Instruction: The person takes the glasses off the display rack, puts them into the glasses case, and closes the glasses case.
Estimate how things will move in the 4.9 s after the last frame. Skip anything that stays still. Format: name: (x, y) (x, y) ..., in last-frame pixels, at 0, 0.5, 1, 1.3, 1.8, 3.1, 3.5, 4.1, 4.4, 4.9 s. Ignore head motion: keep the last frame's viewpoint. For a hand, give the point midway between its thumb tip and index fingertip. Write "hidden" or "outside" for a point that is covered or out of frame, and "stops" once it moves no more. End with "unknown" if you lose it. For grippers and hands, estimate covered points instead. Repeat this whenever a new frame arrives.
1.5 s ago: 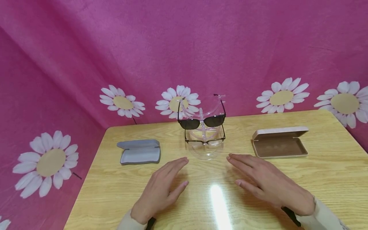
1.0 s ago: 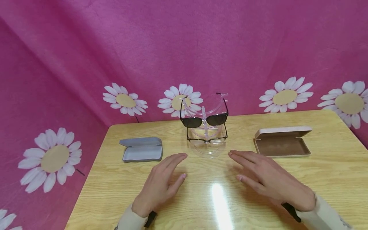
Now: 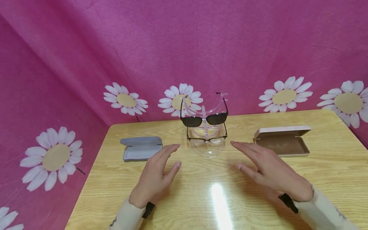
left hand: (183, 152) (181, 148) (181, 144) (181, 142) (180, 140) (181, 132) (181, 129) (181, 126) (181, 125) (182, 122)
right hand: (234, 153) (235, 149) (235, 145) (234, 143) (235, 140) (235, 132) (235, 129) (232, 125) (232, 123) (231, 121)

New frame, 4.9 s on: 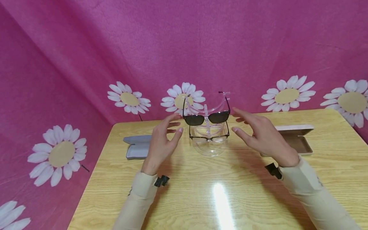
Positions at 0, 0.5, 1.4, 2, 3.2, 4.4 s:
black sunglasses: (206, 118) (206, 118) (206, 118) (206, 118) (207, 122) (207, 129)
right hand: (233, 120) (232, 116) (227, 111) (226, 113) (227, 116) (229, 124)

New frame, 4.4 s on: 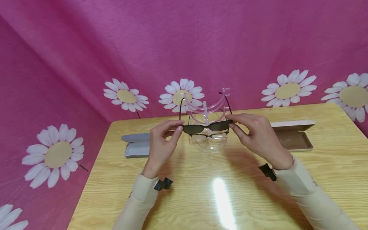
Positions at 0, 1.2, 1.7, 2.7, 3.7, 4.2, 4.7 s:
black sunglasses: (206, 127) (209, 135) (214, 138) (225, 145) (227, 147) (227, 150) (227, 150)
left hand: (186, 124) (187, 133) (191, 137) (199, 145) (204, 148) (199, 140) (200, 141)
right hand: (228, 121) (232, 130) (237, 133) (247, 138) (252, 137) (252, 140) (252, 140)

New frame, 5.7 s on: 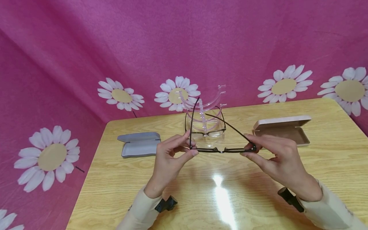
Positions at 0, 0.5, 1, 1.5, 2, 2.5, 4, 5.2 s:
left hand: (196, 139) (197, 140) (197, 139) (197, 138) (198, 138) (197, 140) (200, 146) (201, 145)
right hand: (246, 143) (244, 147) (242, 149) (240, 151) (240, 151) (240, 151) (241, 152) (240, 146)

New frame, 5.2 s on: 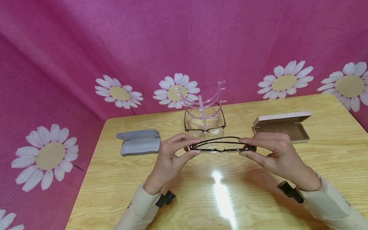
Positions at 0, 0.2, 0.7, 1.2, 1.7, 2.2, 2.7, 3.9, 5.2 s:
black sunglasses: (222, 148) (222, 148) (222, 149) (221, 150) (222, 149) (224, 148) (227, 146) (248, 143) (275, 133)
left hand: (202, 145) (202, 146) (203, 146) (203, 145) (204, 144) (205, 142) (206, 141) (226, 139) unknown
right hand: (241, 146) (240, 146) (240, 146) (240, 145) (241, 144) (242, 143) (243, 139) (265, 134) (293, 126)

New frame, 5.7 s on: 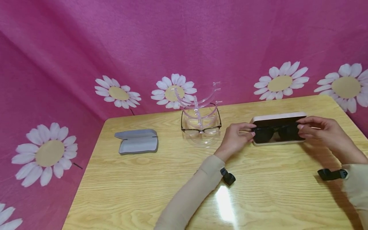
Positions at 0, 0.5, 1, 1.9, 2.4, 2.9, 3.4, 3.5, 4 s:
left hand: (255, 130) (256, 131) (256, 130) (255, 130) (257, 132) (258, 136) (256, 141) (256, 140) (253, 140)

